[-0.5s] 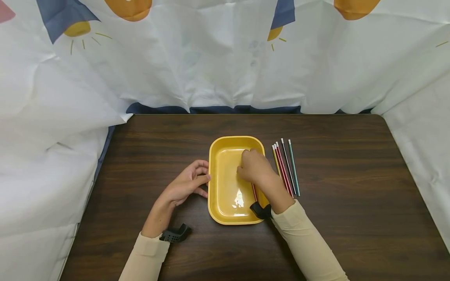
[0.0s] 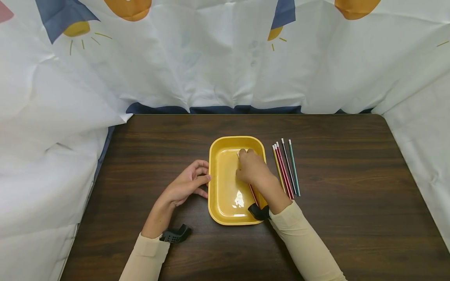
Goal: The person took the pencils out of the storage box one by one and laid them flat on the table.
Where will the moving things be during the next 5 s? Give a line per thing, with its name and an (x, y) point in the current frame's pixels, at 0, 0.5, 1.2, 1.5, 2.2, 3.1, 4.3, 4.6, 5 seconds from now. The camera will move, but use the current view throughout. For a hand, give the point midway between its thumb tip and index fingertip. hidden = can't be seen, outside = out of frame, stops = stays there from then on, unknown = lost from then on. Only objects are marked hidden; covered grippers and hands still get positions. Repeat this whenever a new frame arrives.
red pencil with white eraser: (248, 180) (244, 182) (244, 183) (242, 180) (245, 174) (257, 167) (282, 162) (284, 162) (287, 162)
right hand: (233, 164) (232, 174) (230, 175) (226, 169) (229, 161) (248, 154) (277, 148) (278, 148) (281, 148)

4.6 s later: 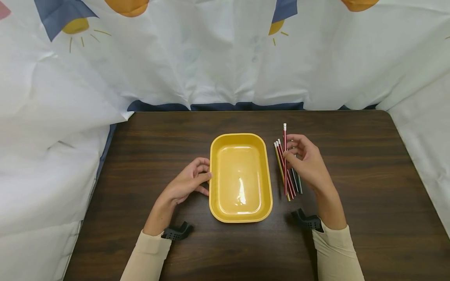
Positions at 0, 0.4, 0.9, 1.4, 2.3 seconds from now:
red pencil with white eraser: (285, 159) (289, 159) (295, 159) (299, 160) (298, 162)
right hand: (279, 146) (283, 145) (289, 145) (293, 146) (293, 148)

